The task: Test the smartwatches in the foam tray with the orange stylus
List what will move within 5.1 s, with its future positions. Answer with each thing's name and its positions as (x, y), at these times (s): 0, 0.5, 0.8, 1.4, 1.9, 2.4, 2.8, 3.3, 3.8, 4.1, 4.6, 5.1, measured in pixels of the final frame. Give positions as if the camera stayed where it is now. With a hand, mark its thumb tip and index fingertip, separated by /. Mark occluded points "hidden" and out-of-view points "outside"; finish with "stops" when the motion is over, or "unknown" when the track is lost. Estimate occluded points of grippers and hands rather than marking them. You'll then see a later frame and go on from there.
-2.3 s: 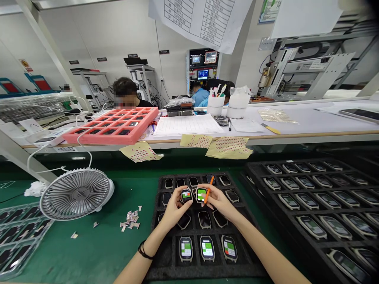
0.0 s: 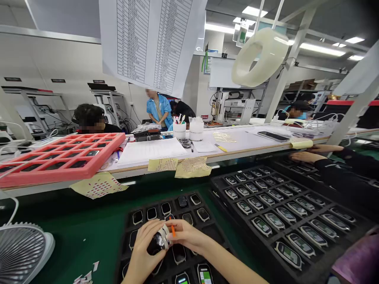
orange stylus: (174, 232) (172, 231) (193, 215) (191, 224) (189, 226) (189, 229) (187, 236) (199, 249) (209, 244) (219, 229) outside outside
silver smartwatch: (158, 241) (159, 245) (156, 239) (159, 239) (160, 242) (160, 243) (164, 247) (177, 259) outside outside outside outside
silver smartwatch: (165, 236) (168, 236) (165, 232) (167, 234) (169, 235) (169, 236) (172, 241) (186, 251) (193, 244) (211, 232) stops
silver smartwatch: (183, 280) (183, 280) (183, 280) (183, 280) (183, 280) (183, 280) (183, 280) (183, 280) (183, 280) (183, 280) (183, 280) outside
silver smartwatch: (205, 275) (205, 275) (205, 275) (205, 275) (205, 275) (205, 275) (205, 275) (205, 275) (205, 275) (205, 275) (205, 275) outside
left hand: (162, 242)/(165, 225) (162, 248)/(169, 227) (163, 245)/(163, 222) (163, 247)/(163, 223) (163, 250)/(166, 224) (162, 250)/(165, 225) (164, 253)/(170, 229) (185, 271)/(179, 243) outside/(151, 265) outside outside outside
right hand: (165, 240)/(160, 230) (163, 248)/(159, 230) (184, 214)/(175, 217) (187, 216)/(177, 233) (185, 217)/(175, 237) (184, 222)/(174, 240) (171, 239)/(182, 238) (185, 245)/(196, 250) (196, 239)/(206, 244) (209, 225)/(219, 231) outside outside

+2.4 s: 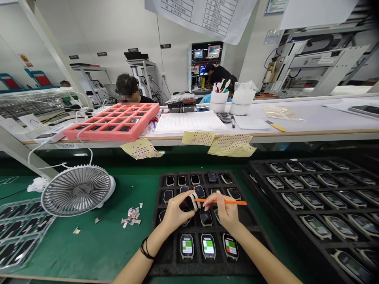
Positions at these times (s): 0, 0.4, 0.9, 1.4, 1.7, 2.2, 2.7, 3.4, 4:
orange stylus: (221, 202) (218, 206) (233, 222) (244, 221) (253, 210) (218, 245) (214, 248) (212, 190) (213, 192)
silver smartwatch: (189, 204) (194, 209) (209, 223) (183, 232) (167, 244) (166, 246) stops
silver smartwatch: (197, 200) (201, 205) (216, 219) (224, 215) (241, 209) (243, 212) stops
silver smartwatch: (187, 246) (187, 246) (187, 246) (187, 246) (187, 246) (187, 246) (191, 249) (186, 194) (185, 196)
silver smartwatch: (208, 245) (208, 245) (208, 245) (208, 245) (208, 245) (208, 245) (205, 250) (199, 191) (201, 194)
left hand: (190, 209)/(195, 191) (194, 212)/(200, 196) (215, 233)/(211, 211) (186, 239)/(184, 218) (168, 250)/(169, 233) (183, 241)/(181, 241) (199, 264)/(199, 240) (185, 187)/(187, 184) (190, 196)/(189, 189)
right hand: (217, 194)/(205, 206) (202, 204)/(212, 206) (219, 215)/(228, 221) (230, 212)/(239, 220) (242, 203)/(253, 211) (216, 244)/(207, 242) (203, 239)/(197, 243) (199, 191)/(196, 183) (203, 193)/(198, 186)

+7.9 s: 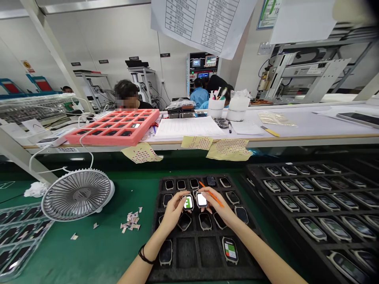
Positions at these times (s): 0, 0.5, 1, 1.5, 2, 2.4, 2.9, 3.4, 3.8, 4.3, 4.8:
left hand: (187, 197)/(190, 194) (191, 202)/(190, 194) (189, 199)/(190, 193) (193, 204)/(190, 189) (189, 198)/(190, 200) (188, 197)/(190, 194) (190, 200)/(191, 191) (189, 199)/(191, 193) (189, 199)/(191, 193) (187, 196)/(189, 197) (193, 209)/(191, 190)
right hand: (202, 193)/(199, 193) (199, 200)/(197, 190) (203, 193)/(200, 193) (199, 200)/(199, 193) (198, 200)/(198, 195) (200, 199)/(198, 190) (200, 196)/(201, 193) (198, 200)/(200, 194) (198, 201)/(198, 193) (200, 198)/(197, 193) (202, 194)/(197, 192)

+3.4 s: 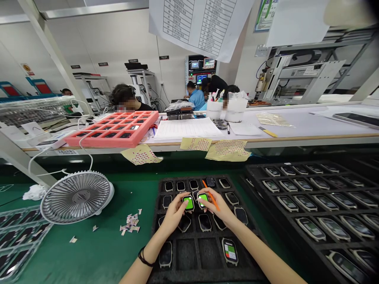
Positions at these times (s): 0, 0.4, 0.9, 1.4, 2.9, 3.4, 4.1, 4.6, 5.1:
orange stylus: (211, 196) (210, 197) (209, 198) (211, 197) (205, 205) (204, 206) (221, 205) (221, 208) (219, 208)
silver smartwatch: (188, 203) (188, 203) (184, 205) (188, 201) (190, 211) (190, 210) (187, 206) stops
silver smartwatch: (203, 200) (200, 199) (199, 200) (200, 200) (197, 209) (196, 207) stops
left hand: (188, 200)/(191, 194) (189, 200)/(191, 194) (187, 198)/(188, 198) (193, 210)/(190, 191) (198, 218)/(199, 202) (197, 216)/(198, 201) (193, 212)/(190, 195) stops
right hand: (198, 201)/(199, 195) (197, 202)/(198, 194) (199, 199)/(196, 194) (202, 195)/(196, 193) (194, 214)/(188, 200) (193, 213)/(187, 198) (216, 193)/(208, 211) (214, 194)/(207, 212) (211, 196)/(205, 214)

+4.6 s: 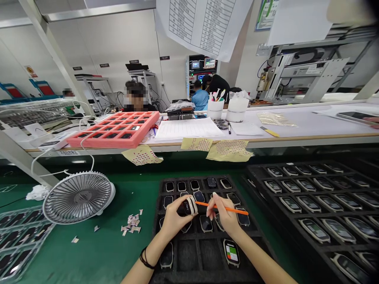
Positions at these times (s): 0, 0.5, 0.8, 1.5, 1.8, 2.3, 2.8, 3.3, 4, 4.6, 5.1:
orange stylus: (222, 208) (220, 209) (220, 208) (210, 206) (210, 206) (210, 205) (210, 201) (259, 233) (263, 234) (221, 200) (209, 196)
silver smartwatch: (188, 207) (188, 208) (189, 208) (191, 210) (192, 211) (190, 211) (191, 211) (192, 252) (191, 253) stops
silver smartwatch: (194, 204) (195, 205) (195, 205) (198, 208) (199, 209) (197, 208) (198, 210) (214, 254) stops
silver smartwatch: (232, 253) (232, 253) (232, 253) (232, 253) (232, 253) (232, 253) (232, 253) (232, 253) (234, 252) (208, 207) (198, 202)
left hand: (193, 212)/(191, 196) (195, 214)/(193, 196) (195, 214)/(193, 197) (199, 216)/(199, 201) (199, 218)/(200, 202) (200, 218)/(197, 201) (199, 221)/(197, 203) (199, 272)/(205, 241) (234, 271)/(230, 242) (206, 211)/(210, 199) (198, 208)/(201, 197)
right hand: (215, 195)/(208, 213) (212, 196)/(206, 215) (213, 197)/(207, 216) (196, 213)/(206, 207) (196, 214)/(207, 208) (198, 212)/(207, 207) (201, 204)/(207, 205) (244, 222)/(243, 231) (247, 226)/(250, 235) (209, 196)/(220, 202) (200, 200)/(209, 200)

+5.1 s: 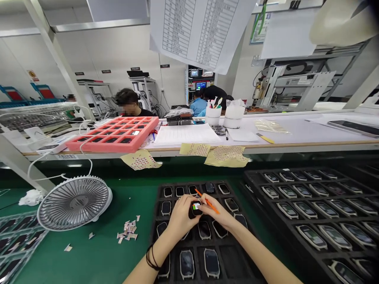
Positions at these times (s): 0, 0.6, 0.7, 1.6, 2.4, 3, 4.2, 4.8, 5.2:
orange stylus: (208, 202) (208, 205) (207, 205) (209, 204) (207, 204) (208, 204) (208, 204) (215, 198) (213, 199)
silver smartwatch: (196, 208) (197, 209) (197, 209) (198, 209) (197, 208) (197, 209) (198, 210) (204, 202) (202, 201)
left hand: (196, 214)/(199, 203) (194, 216)/(199, 204) (195, 215)/(199, 205) (197, 215)/(200, 204) (197, 215)/(199, 204) (198, 216)/(199, 204) (200, 217)/(199, 203) (212, 265)/(208, 242) (213, 264)/(208, 243)
right hand: (198, 206)/(207, 206) (196, 214)/(207, 208) (196, 213)/(207, 209) (200, 204)/(209, 208) (199, 213)/(207, 208) (197, 208)/(208, 208) (198, 205)/(208, 208) (204, 197)/(213, 202) (202, 198)/(212, 202)

